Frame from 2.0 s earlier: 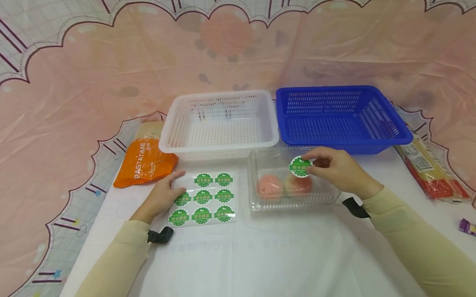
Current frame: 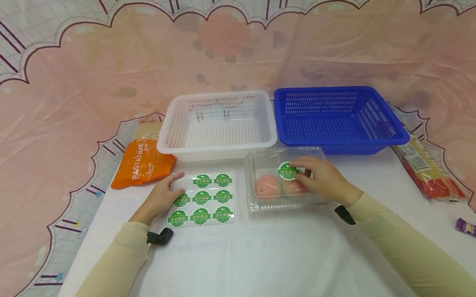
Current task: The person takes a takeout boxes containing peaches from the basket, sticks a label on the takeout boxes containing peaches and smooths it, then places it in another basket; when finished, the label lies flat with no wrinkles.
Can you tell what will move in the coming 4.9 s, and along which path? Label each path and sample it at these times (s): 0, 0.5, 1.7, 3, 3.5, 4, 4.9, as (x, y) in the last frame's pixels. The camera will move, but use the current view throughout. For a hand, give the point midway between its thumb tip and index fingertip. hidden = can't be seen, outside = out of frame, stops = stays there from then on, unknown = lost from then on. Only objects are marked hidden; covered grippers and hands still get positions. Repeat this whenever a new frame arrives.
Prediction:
right hand: (289, 170) (287, 169) (283, 172) (285, 171) (290, 171) (305, 166) (319, 168)

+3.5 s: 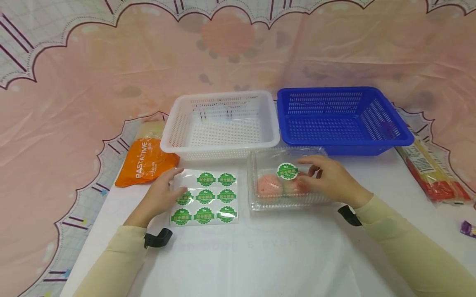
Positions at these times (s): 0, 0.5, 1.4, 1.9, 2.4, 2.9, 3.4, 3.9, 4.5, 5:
round green and white label: (287, 171) (287, 171) (287, 171) (287, 171) (287, 171) (287, 170) (288, 173) (292, 176) (303, 174) (319, 159)
clear takeout box with peaches: (292, 179) (292, 179) (292, 179) (292, 179) (292, 179) (292, 179) (292, 181) (298, 183) (309, 181) (326, 166)
left hand: (181, 178) (183, 173) (218, 178) (234, 181) (246, 181) (251, 182) (252, 184) (254, 188) (263, 187) (276, 171)
right hand: (293, 171) (308, 167) (322, 168) (323, 169) (322, 171) (322, 171) (321, 173) (328, 176) (344, 175) (367, 158)

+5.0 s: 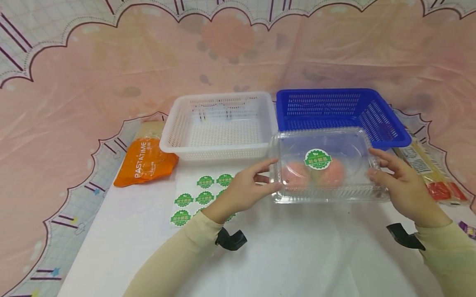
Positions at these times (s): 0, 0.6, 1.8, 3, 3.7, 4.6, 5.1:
round green and white label: (318, 159) (334, 147) (361, 110) (354, 98) (344, 108) (339, 112) (337, 112)
clear takeout box with peaches: (325, 167) (340, 155) (364, 120) (359, 106) (349, 115) (345, 119) (342, 118)
left hand: (276, 171) (288, 160) (288, 141) (292, 142) (292, 138) stops
right hand: (365, 159) (381, 152) (407, 114) (394, 98) (377, 106) (372, 108) (371, 107)

